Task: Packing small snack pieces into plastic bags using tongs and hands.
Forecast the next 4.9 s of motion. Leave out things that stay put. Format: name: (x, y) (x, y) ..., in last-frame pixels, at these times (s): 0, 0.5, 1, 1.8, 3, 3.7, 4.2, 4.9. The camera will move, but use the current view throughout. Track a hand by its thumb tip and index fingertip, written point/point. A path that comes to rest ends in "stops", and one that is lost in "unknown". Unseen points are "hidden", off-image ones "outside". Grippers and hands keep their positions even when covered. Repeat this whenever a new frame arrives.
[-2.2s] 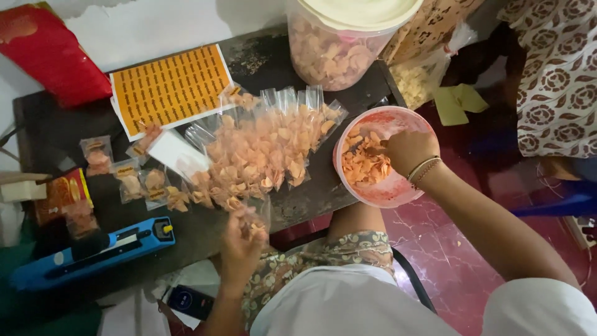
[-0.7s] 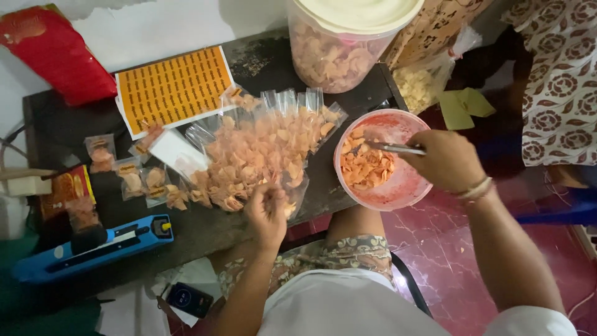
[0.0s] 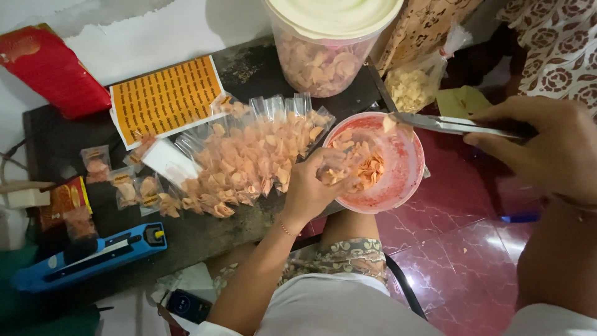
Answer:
metal tongs: (448, 125) (448, 130) (449, 138) (437, 123) (386, 141) (443, 137) (418, 174) (401, 172)
small clear bag of snacks: (336, 172) (345, 167) (355, 167) (360, 165) (353, 168) (246, 220) (210, 233) (213, 218)
small pale snack chip: (389, 124) (376, 137) (378, 150) hidden hidden hidden hidden hidden
left hand: (357, 181)/(343, 156) (367, 180)/(350, 149) (373, 179)/(359, 151) (378, 183)/(366, 158) (372, 179)/(365, 142) (253, 220)/(245, 208) (217, 227)/(207, 224) (224, 226)/(195, 218)
right hand: (470, 136)/(479, 119) (462, 145)/(465, 122) (461, 150)/(458, 126) (453, 129)/(452, 115) (396, 136)/(403, 133) (468, 140)/(463, 120) (434, 181)/(430, 169) (406, 183)/(411, 166)

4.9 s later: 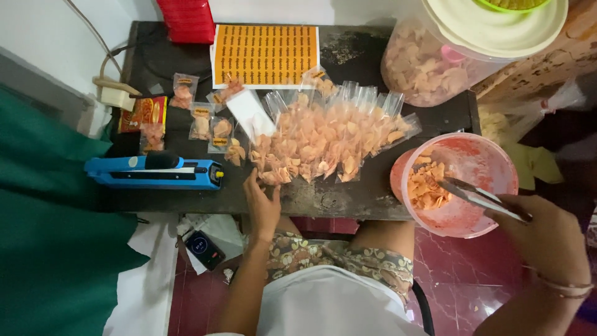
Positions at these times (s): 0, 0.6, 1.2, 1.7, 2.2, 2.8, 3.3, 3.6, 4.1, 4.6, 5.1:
metal tongs: (485, 200) (466, 194) (471, 198) (468, 201) (466, 197) (463, 189) (437, 169) (439, 174) (451, 188) (442, 185) (435, 182)
small empty clear plastic bag: hidden hidden hidden hidden hidden (246, 94) (245, 92) (241, 81) (234, 27) (249, 124) (310, 197)
left hand: (277, 186)/(255, 168) (245, 160)/(232, 146) (257, 207)/(239, 184) (229, 91)/(228, 89) (240, 104)/(241, 85) (232, 81)/(232, 80) (233, 86)/(232, 81) (237, 83)/(230, 83) (233, 43)/(225, 34) (255, 120)/(247, 121) (299, 194)/(301, 188)
right hand: (488, 212)/(498, 197) (474, 211)/(486, 198) (477, 213)/(491, 198) (472, 214)/(485, 198) (468, 212)/(482, 194) (459, 195)/(471, 189) (439, 178)/(454, 168) (443, 184)/(452, 171) (468, 177)/(470, 178) (462, 177)/(462, 181) (447, 191)/(452, 183)

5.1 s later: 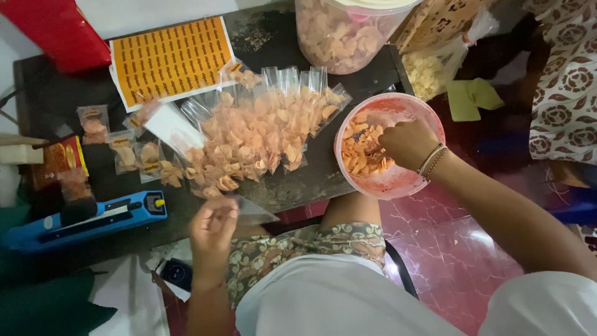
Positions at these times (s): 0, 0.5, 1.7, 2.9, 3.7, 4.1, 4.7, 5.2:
metal tongs: (377, 152) (388, 148) (430, 140) (439, 144) (418, 153) (422, 150) (423, 148) (419, 146)
small empty clear plastic bag: (248, 211) (275, 211) (308, 192) (332, 187) (330, 184) (331, 183) (335, 177) (339, 174)
flat pale snack chip: hidden hidden (375, 137) (366, 153) (359, 171) (361, 166) (363, 164) (361, 159)
left hand: (236, 212)/(237, 206) (268, 207)/(271, 202) (313, 198)/(293, 202) (341, 185)/(328, 172) (341, 180)/(336, 166) (342, 176)/(337, 165) (343, 174)/(338, 161) (344, 166)/(342, 162)
right hand: (390, 157)/(392, 149) (402, 151)/(403, 147) (446, 144)/(438, 132) (458, 156)/(453, 129) (446, 163)/(428, 136) (451, 155)/(439, 134) (449, 151)/(439, 131) (447, 152)/(433, 128)

